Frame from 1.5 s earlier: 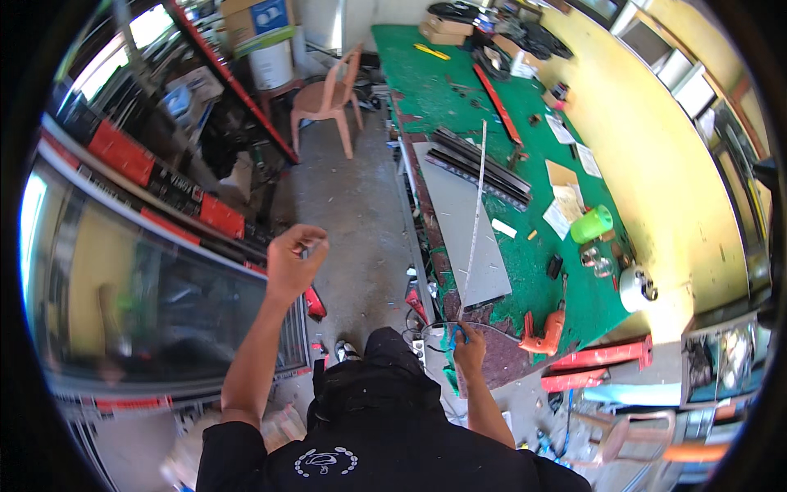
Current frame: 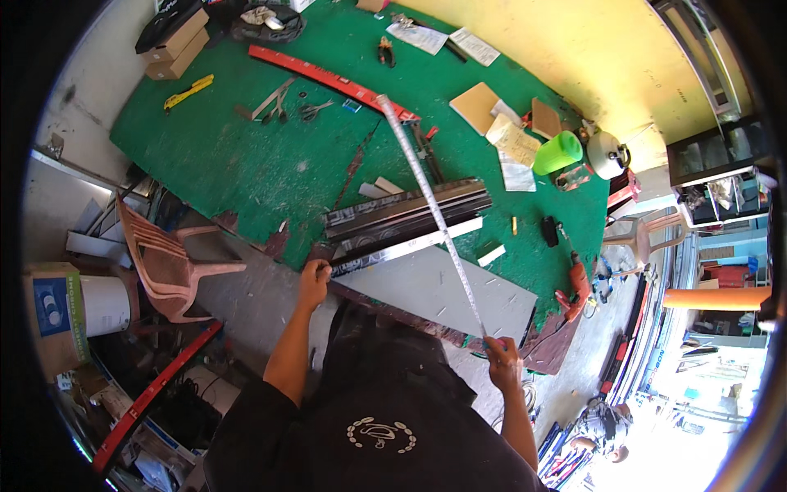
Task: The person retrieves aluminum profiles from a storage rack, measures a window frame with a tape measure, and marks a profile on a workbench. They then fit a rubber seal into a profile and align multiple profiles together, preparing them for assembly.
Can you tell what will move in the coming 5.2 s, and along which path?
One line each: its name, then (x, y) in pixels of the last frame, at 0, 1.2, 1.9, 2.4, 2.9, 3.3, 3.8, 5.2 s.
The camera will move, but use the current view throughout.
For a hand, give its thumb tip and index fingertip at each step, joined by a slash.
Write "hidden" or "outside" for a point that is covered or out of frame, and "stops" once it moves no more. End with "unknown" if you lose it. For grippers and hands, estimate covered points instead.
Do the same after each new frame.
blue tape measure: (491, 348) (536, 253) (509, 216) (504, 239) (503, 241) (495, 241) (495, 239) (484, 241)
dark aluminum profile with INKALUM lettering: (407, 247) (390, 245) (397, 252) stops
left hand: (328, 269)/(327, 265) (294, 263)/(291, 262) (288, 266)/(284, 267) stops
right hand: (490, 351)/(488, 339) (541, 263)/(526, 257) (515, 227)/(500, 219) (506, 248)/(498, 240) (505, 249)/(496, 240) (498, 250)/(489, 241) (498, 249)/(489, 239) (489, 253)/(479, 241)

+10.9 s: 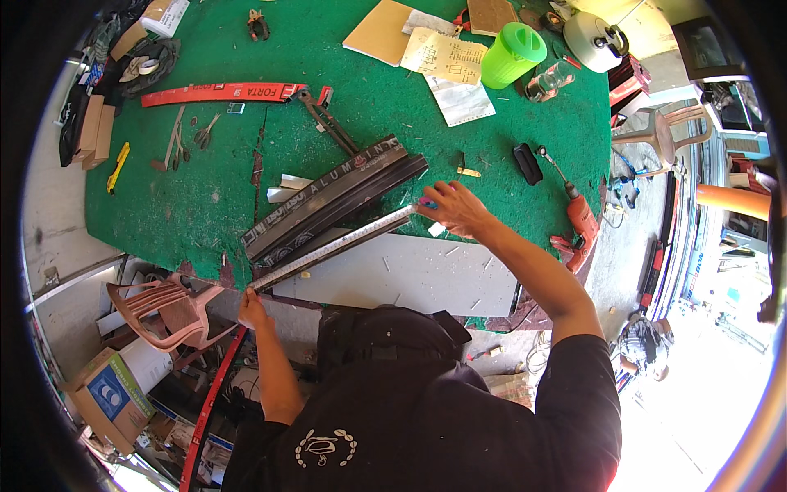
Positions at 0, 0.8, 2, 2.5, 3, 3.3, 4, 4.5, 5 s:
blue tape measure: (428, 203) (446, 199) (438, 204) (435, 205) (434, 205) (433, 205) (429, 206) stops

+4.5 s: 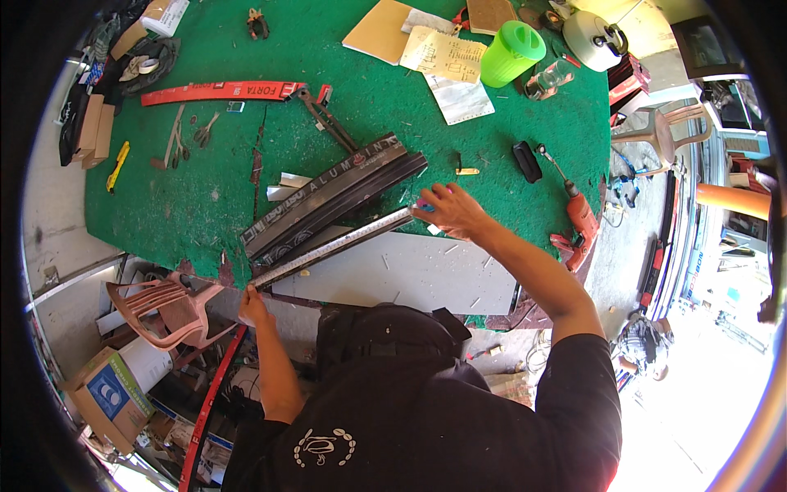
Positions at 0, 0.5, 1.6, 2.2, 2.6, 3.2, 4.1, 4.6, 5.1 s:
blue tape measure: (425, 207) (424, 206) (488, 218) (518, 222) stops
dark aluminum profile with INKALUM lettering: (336, 250) (336, 247) (333, 229) (335, 243) (339, 252) (353, 254) (303, 271) (268, 273) (307, 217)
dark aluminum profile with INKALUM lettering: (344, 203) (344, 203) (344, 203) (344, 203) (344, 203) (395, 203) (389, 273) (399, 297) (465, 347)
left hand: (250, 284)/(250, 285) (252, 283)/(251, 282) (259, 272)/(257, 271) (265, 275)/(259, 275) (273, 274)/(253, 271) (296, 279)/(291, 259) (305, 267)/(320, 278) (287, 279)/(283, 279) (325, 216)/(325, 205)
right hand: (437, 216)/(415, 210) (435, 217)/(415, 209) (482, 213)/(499, 191) (405, 221)/(419, 201) (396, 188)/(419, 174) (459, 176)/(461, 171) (365, 267)/(389, 239) (414, 287)/(425, 254) (443, 341)/(485, 299)

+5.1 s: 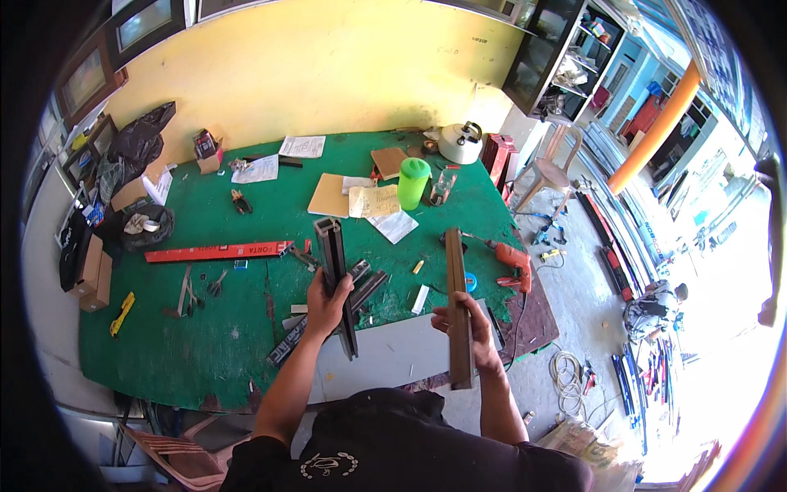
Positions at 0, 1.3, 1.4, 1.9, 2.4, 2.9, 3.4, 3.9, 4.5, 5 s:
dark aluminum profile with INKALUM lettering: (337, 285) (372, 252) (370, 254) (404, 292) (422, 289) (419, 293) (406, 292) (363, 263) (351, 288) (361, 282)
dark aluminum profile with INKALUM lettering: (457, 307) (390, 247) (389, 249) (424, 300) (437, 303) (432, 307) (422, 304) (366, 270) (352, 281) (387, 287)
left hand: (349, 279)/(346, 277) (390, 234)/(377, 219) (405, 252)/(384, 226) (423, 332)/(420, 285) (436, 326)/(422, 289) (431, 327)/(422, 291) (425, 324)/(411, 290) (342, 265)/(324, 253) (345, 282)/(315, 266) (403, 311)/(377, 279)
right hand: (449, 333)/(458, 294) (400, 313)/(412, 276) (399, 314)/(411, 277) (386, 334)/(392, 316) (402, 335)/(409, 326) (401, 331)/(407, 322) (394, 330)/(403, 320) (415, 309)/(409, 304) (408, 287)/(374, 299) (372, 341)/(386, 308)

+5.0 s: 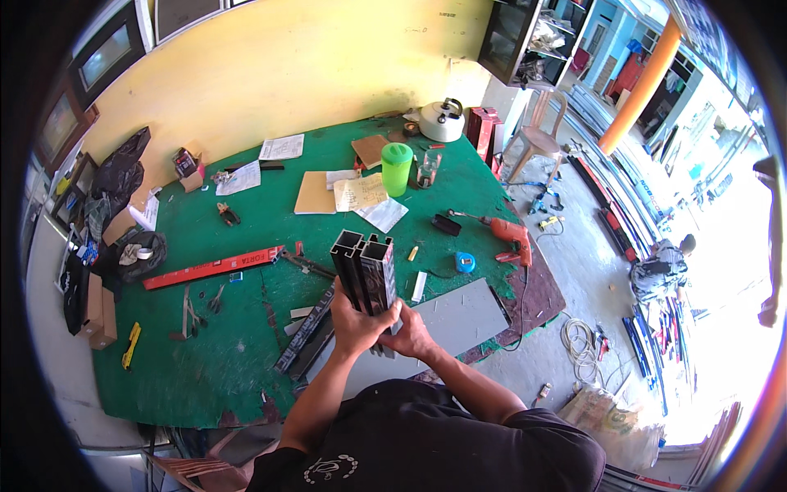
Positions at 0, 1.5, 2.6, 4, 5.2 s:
dark aluminum profile with INKALUM lettering: (352, 280) (481, 324) (616, 291) (659, 221) (676, 226)
dark aluminum profile with INKALUM lettering: (378, 283) (491, 337) (620, 293) (660, 223) (676, 229)
left hand: (397, 305)/(366, 276) (501, 378)/(495, 335) (622, 307)/(618, 282) (664, 226)/(658, 214) (677, 234)/(676, 228)
right hand: (373, 338)/(382, 302) (476, 378)/(488, 363) (620, 368)/(618, 370) (652, 318)/(648, 323) (643, 310)/(636, 318)

